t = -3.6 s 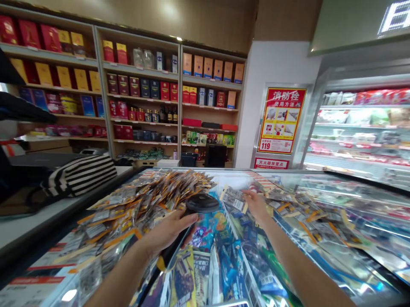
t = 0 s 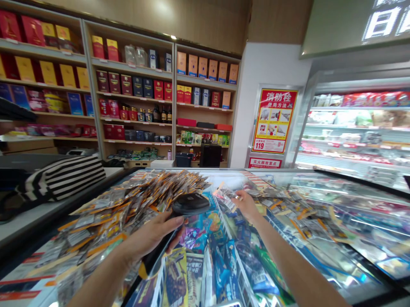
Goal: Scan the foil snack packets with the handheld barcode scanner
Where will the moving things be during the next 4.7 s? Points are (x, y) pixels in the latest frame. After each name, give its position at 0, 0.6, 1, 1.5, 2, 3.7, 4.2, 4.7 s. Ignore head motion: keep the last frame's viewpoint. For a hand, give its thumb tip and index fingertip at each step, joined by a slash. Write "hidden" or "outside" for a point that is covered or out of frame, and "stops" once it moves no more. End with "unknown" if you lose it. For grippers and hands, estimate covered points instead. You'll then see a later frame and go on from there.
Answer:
black and yellow barcode scanner: (173, 225) (173, 223) (173, 226) (174, 233) (174, 231) (142, 228) (155, 236) (158, 242)
foil snack packet: hidden hidden hidden hidden hidden (176, 213) (219, 194) (215, 196)
left hand: (184, 218)/(181, 232) (182, 217)/(182, 234) (182, 217)/(182, 231) (185, 222)/(185, 236) (184, 213)/(190, 227) (153, 209)/(154, 223) (166, 220)/(169, 234) (169, 226)/(168, 241)
right hand: (234, 199)/(235, 195) (235, 198)/(235, 195) (235, 199)/(236, 195) (233, 200)/(234, 196) (229, 201)/(231, 200) (179, 217)/(184, 219) (224, 199)/(227, 196) (220, 201)/(221, 197)

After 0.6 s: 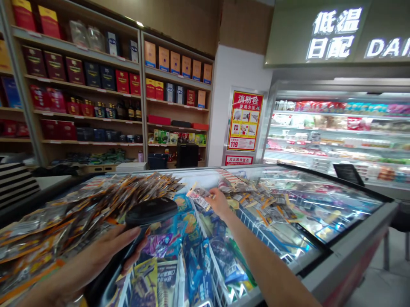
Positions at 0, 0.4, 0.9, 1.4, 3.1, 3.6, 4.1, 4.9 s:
black and yellow barcode scanner: (131, 237) (131, 240) (132, 248) (132, 246) (86, 251) (106, 257) (110, 264) (101, 280)
foil snack packet: hidden hidden hidden hidden (142, 223) (192, 195) (188, 198) (179, 201)
left hand: (144, 227)/(144, 247) (143, 228)/(144, 243) (146, 233)/(147, 249) (146, 223)/(154, 237) (104, 224)/(107, 240) (122, 235)/(126, 250) (124, 242)/(125, 258) (118, 251)/(122, 266)
right hand: (209, 197)/(209, 194) (209, 198)/(210, 194) (207, 199)/(208, 196) (203, 201)/(205, 200) (146, 226)/(153, 227) (197, 199)/(201, 196) (193, 202)/(194, 198) (185, 206)/(187, 202)

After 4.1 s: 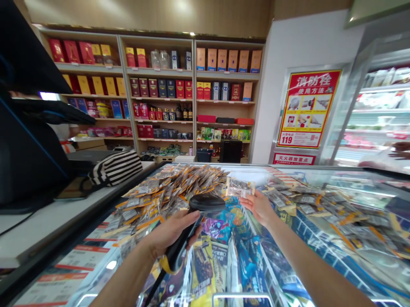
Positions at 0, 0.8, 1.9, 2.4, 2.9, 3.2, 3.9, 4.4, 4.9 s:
black and yellow barcode scanner: (192, 225) (191, 233) (193, 248) (180, 236) (149, 239) (133, 241) (152, 252) (160, 252) (166, 242)
foil snack packet: (240, 189) (233, 191) (243, 193) (257, 191) hidden hidden hidden hidden hidden
foil snack packet: hidden hidden hidden hidden hidden hidden (217, 208) (234, 210) (243, 220)
left hand: (200, 212)/(200, 225) (200, 217)/(201, 229) (206, 232)/(207, 252) (189, 217)/(192, 230) (161, 217)/(163, 234) (146, 219)/(149, 236) (166, 230)/(168, 250) (174, 234)/(175, 254) (180, 225)/(181, 240)
right hand: (245, 194)/(246, 191) (239, 197)/(239, 193) (250, 198)/(253, 196) (265, 194)/(269, 192) (234, 206)/(233, 199) (172, 257)/(169, 235) (226, 214)/(223, 202) (234, 201)/(230, 199) (246, 210)/(247, 211)

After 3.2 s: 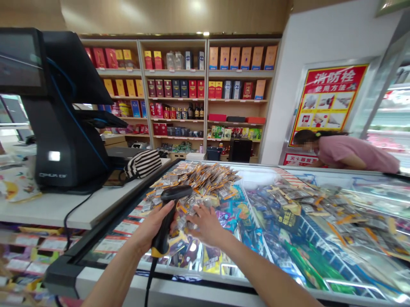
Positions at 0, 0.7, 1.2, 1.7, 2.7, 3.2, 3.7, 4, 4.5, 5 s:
black and yellow barcode scanner: (168, 216) (181, 224) (186, 225) (190, 219) (210, 219) (187, 220) (189, 221) (193, 223) (202, 227) (199, 226)
foil snack packet: hidden (225, 201) (239, 204) (247, 213) (252, 194) (308, 195) hidden hidden hidden hidden
foil snack packet: hidden hidden (229, 204) (229, 204) (229, 204) (229, 204) (229, 204) (238, 203) (255, 202) (255, 200)
left hand: (176, 202)/(177, 214) (190, 211)/(191, 224) (195, 214)/(195, 228) (199, 209)/(200, 219) (221, 211)/(217, 225) (196, 210)/(195, 225) (197, 211)/(197, 225) (201, 213)/(199, 228) (214, 218)/(209, 229) (208, 217)/(205, 227)
right hand: (190, 233)/(188, 218) (233, 206)/(230, 197) (240, 196)/(237, 194) (251, 205)/(251, 206) (255, 201)/(259, 195) (309, 200)/(316, 197) (239, 199)/(246, 204) (241, 202)/(242, 199) (259, 200)/(259, 200) (261, 198)/(260, 197)

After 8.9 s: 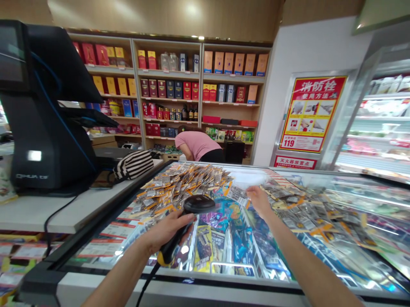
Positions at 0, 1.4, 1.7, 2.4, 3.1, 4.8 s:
black and yellow barcode scanner: (184, 224) (174, 220) (171, 220) (170, 225) (182, 228) (169, 219)
foil snack packet: (238, 195) (272, 200) (287, 205) hidden hidden hidden
foil snack packet: hidden hidden hidden (223, 185) (235, 199) hidden
left hand: (195, 215)/(192, 229) (185, 209)/(182, 223) (181, 209)/(179, 222) (179, 215)/(176, 227) (192, 220)/(189, 234) (179, 207)/(177, 220)
right hand: (248, 193)/(247, 193) (284, 197)/(281, 196) (292, 197)/(292, 195) (232, 186)/(228, 188) (249, 195)/(245, 194) (226, 185)/(225, 190)

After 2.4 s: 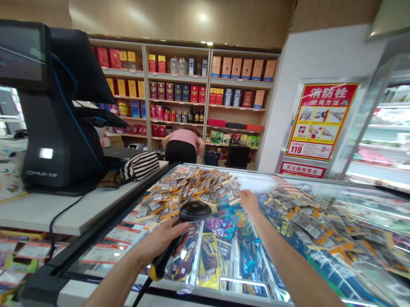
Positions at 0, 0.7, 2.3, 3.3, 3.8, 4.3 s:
black and yellow barcode scanner: (179, 234) (193, 238) (179, 227) (194, 231) (189, 229) (170, 231)
foil snack packet: (231, 191) (245, 206) hidden hidden hidden hidden
foil snack packet: hidden hidden (229, 195) (267, 199) hidden hidden
left hand: (190, 223)/(186, 236) (204, 230)/(200, 246) (189, 215)/(186, 228) (205, 222)/(202, 237) (201, 217)/(197, 230) (181, 218)/(178, 232)
right hand: (241, 193)/(237, 195) (259, 203)/(255, 202) (235, 191)/(233, 196) (282, 201)/(279, 205) unknown

